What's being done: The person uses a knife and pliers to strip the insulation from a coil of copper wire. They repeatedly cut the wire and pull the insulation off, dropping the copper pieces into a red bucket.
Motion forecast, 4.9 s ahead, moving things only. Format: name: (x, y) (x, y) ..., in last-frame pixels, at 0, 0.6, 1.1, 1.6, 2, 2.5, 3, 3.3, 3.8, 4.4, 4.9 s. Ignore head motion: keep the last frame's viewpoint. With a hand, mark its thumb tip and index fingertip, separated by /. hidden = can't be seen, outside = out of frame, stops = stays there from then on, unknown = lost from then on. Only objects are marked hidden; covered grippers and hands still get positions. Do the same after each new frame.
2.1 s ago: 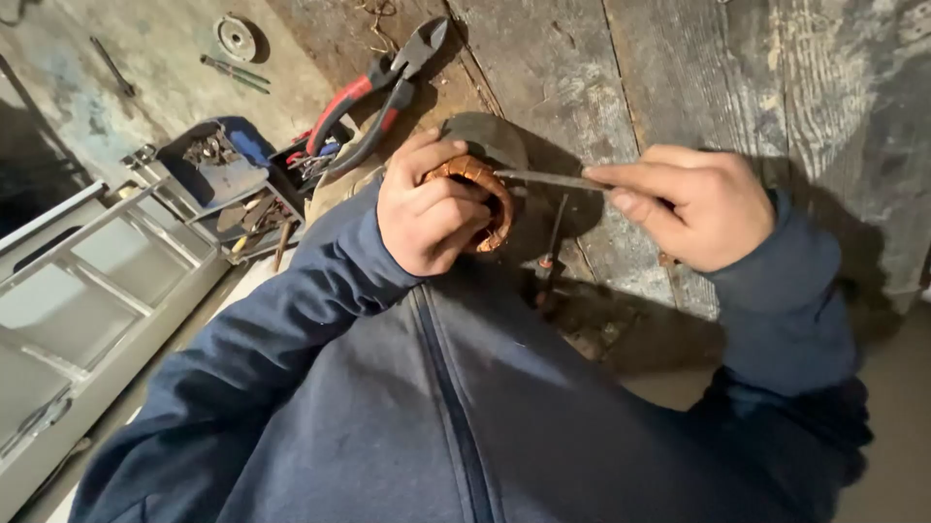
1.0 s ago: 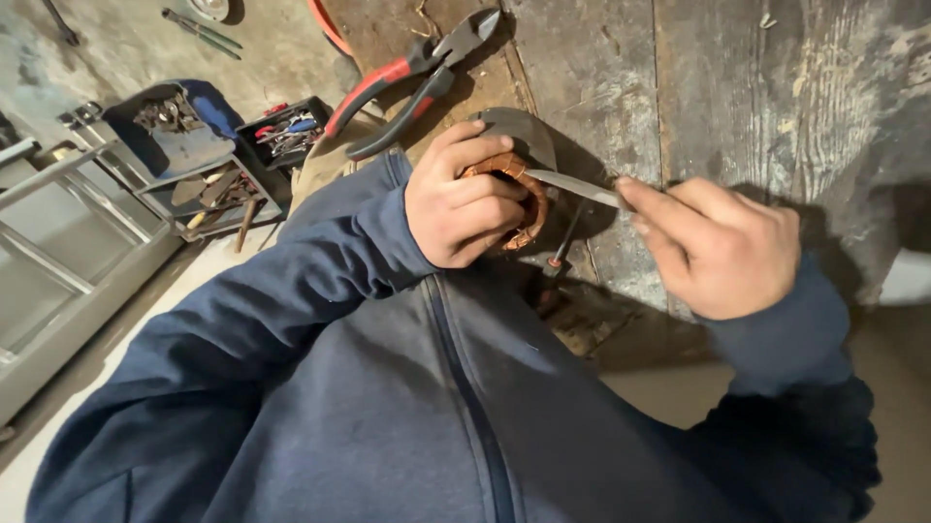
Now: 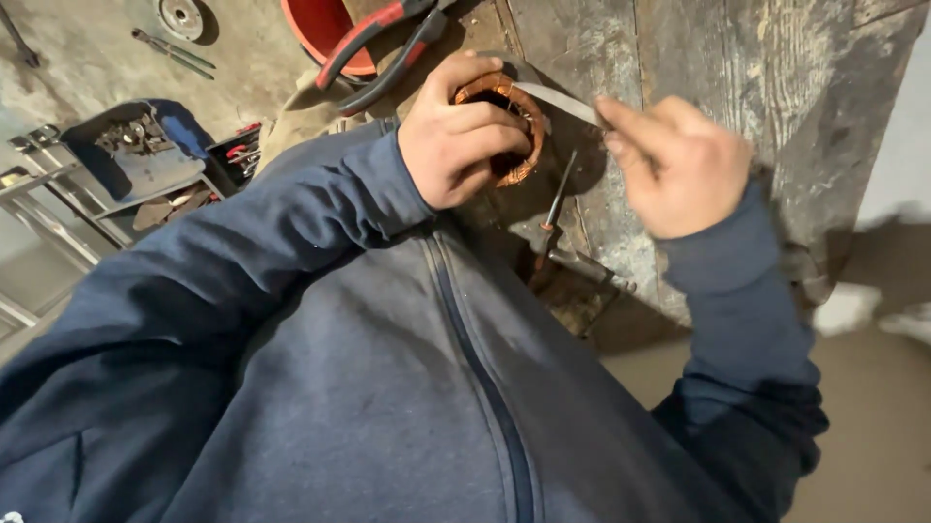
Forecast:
motor stator with copper coil: (503, 122) (532, 138) (506, 138) (500, 112) (500, 101) (496, 101) (499, 106) (498, 101) (503, 120) (509, 94) (517, 91)
knife: (585, 113) (604, 130) (566, 130) (552, 135) (553, 125) (551, 135) (549, 121) (542, 109) (590, 99) (543, 47) (541, 38)
left hand: (483, 159)/(522, 140) (495, 182)/(522, 143) (480, 199)/(528, 63) (509, 151)/(520, 34) (504, 149)/(521, 28) (502, 148)/(517, 26) (509, 145)/(522, 19) (508, 130)/(519, 10) (507, 91)/(546, 83) (504, 82)/(527, 56) (509, 96)/(542, 86)
right hand: (615, 136)/(607, 107) (627, 167)/(635, 113) (587, 172)/(585, 126) (551, 174)/(567, 123) (553, 160)/(570, 111) (553, 167)/(569, 121) (554, 157)/(566, 105) (548, 145)/(552, 96) (550, 120)/(550, 102) (510, 75)/(529, 72) (540, 62)/(534, 59)

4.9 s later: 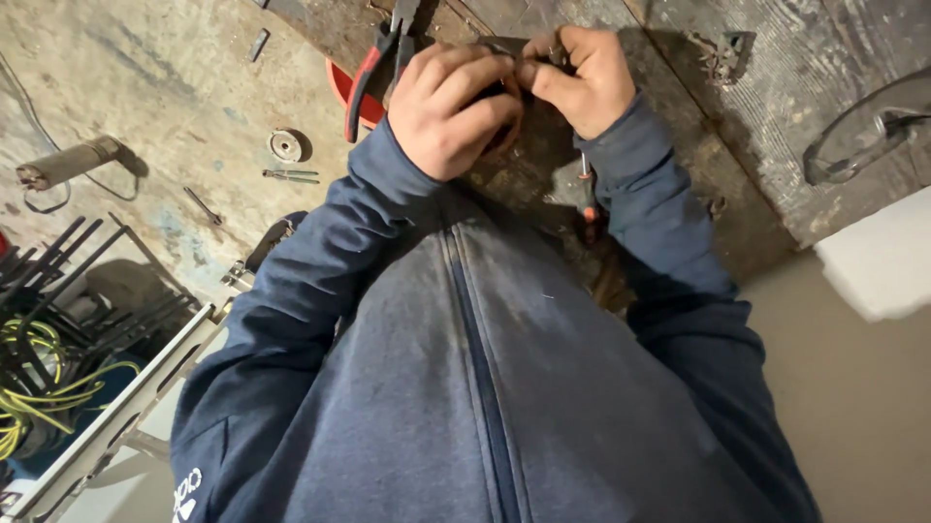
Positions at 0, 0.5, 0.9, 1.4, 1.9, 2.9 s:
motor stator with copper coil: (498, 110) (497, 108) (496, 108) (491, 113) (499, 76) (484, 87)
knife: (527, 49) (548, 47) (596, 65) (559, 77) (491, 118) (474, 133)
left hand: (497, 117)/(514, 97) (488, 118)/(495, 92) (480, 104)/(492, 76) (477, 112)/(494, 79) (486, 131)/(489, 91) (480, 139)/(477, 123)
right hand: (532, 71)/(530, 69) (531, 68)/(536, 76) (575, 76)/(562, 77) (533, 106)/(525, 87) (490, 141)/(499, 81) (455, 167)/(490, 113)

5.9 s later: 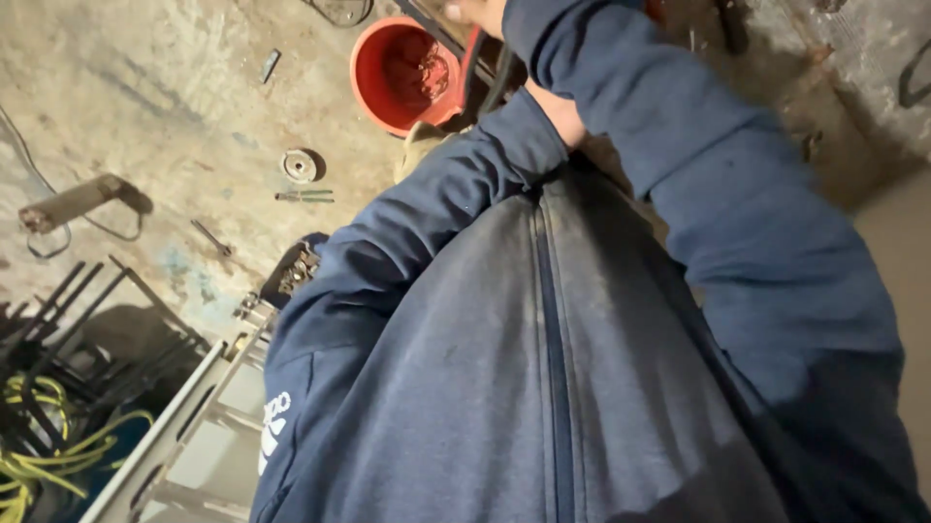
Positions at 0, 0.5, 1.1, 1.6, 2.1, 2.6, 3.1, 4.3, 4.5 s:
red and black cutting pliers: hidden hidden (826, 67) (698, 120) (702, 104) (701, 107) (695, 106) (728, 97) (721, 101)
left hand: (616, 82)/(629, 36) (597, 110)/(609, 72) (607, 109)/(632, 97) (610, 98)/(635, 84) (609, 99)/(632, 82) (617, 96)/(634, 83) (613, 93)/(629, 78) (603, 98)/(621, 85) (604, 102)/(619, 89)

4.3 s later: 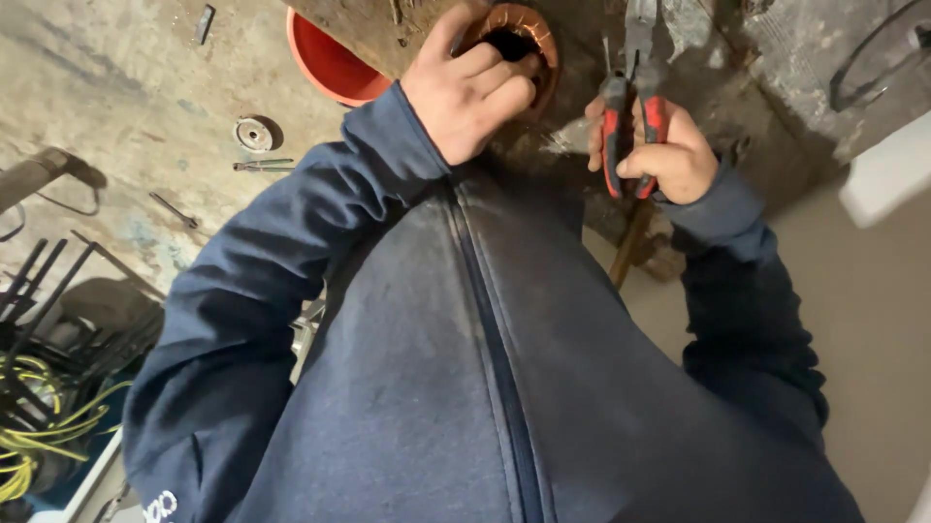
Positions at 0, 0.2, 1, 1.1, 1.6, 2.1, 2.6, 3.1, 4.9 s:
motor stator with copper coil: (512, 55) (511, 57) (496, 81) (500, 83) (520, 94) (539, 104) (532, 99) (521, 108) hidden
red and black cutting pliers: (634, 96) (628, 101) (596, 113) (596, 113) (596, 113) (596, 113) hidden hidden hidden
left hand: (499, 97)/(517, 82) (502, 101)/(516, 85) (506, 100)/(518, 66) (524, 120)/(532, 101) (533, 94)/(540, 77) (418, 93)/(420, 81) (328, 133)/(333, 119) (489, 102)/(506, 73) unknown
right hand: (635, 165)/(596, 116) (632, 165)/(599, 113) (513, 117)/(525, 62) (503, 102)/(519, 50) (485, 112)/(498, 85) (586, 141)/(603, 107) (578, 87)/(585, 81) (561, 95)/(561, 88) unknown

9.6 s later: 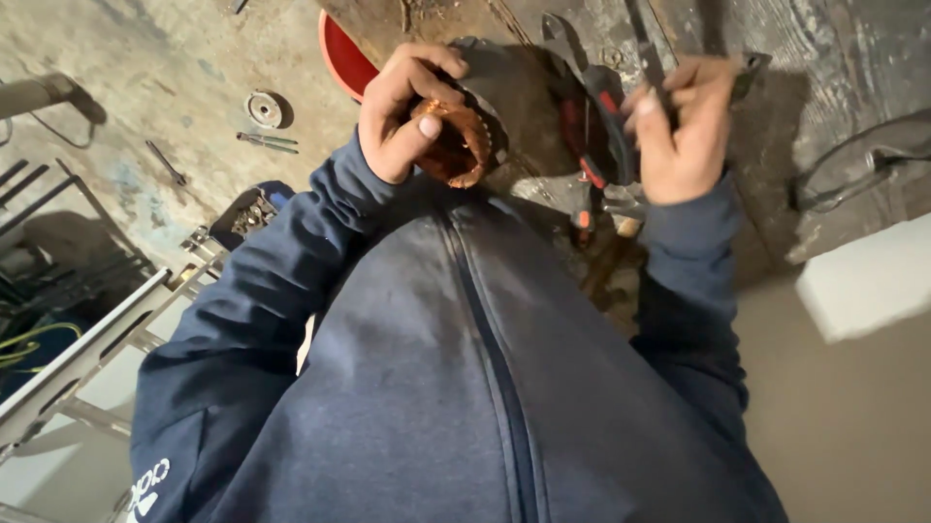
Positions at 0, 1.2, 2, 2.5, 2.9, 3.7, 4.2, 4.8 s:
motor stator with copper coil: (465, 122) (439, 156) (453, 149) (466, 153) (474, 154) (490, 144) (490, 138) (498, 131)
knife: (650, 65) (498, 140) (535, 133) (517, 149) (578, 114) (571, 84) (569, 103) (585, 78)
left hand: (433, 123)/(451, 100) (403, 86)/(454, 99) (428, 96)/(480, 89) (457, 121)/(472, 88) (473, 135)/(480, 121) (489, 133)/(484, 115) (490, 135)/(489, 106) (486, 139)/(485, 119)
right hand: (649, 99)/(675, 79) (511, 192)/(518, 155) (547, 184)/(546, 139) (540, 191)/(546, 151) (585, 163)/(593, 125) (524, 107)/(536, 107) (536, 94)/(538, 103) (537, 105)/(537, 107)

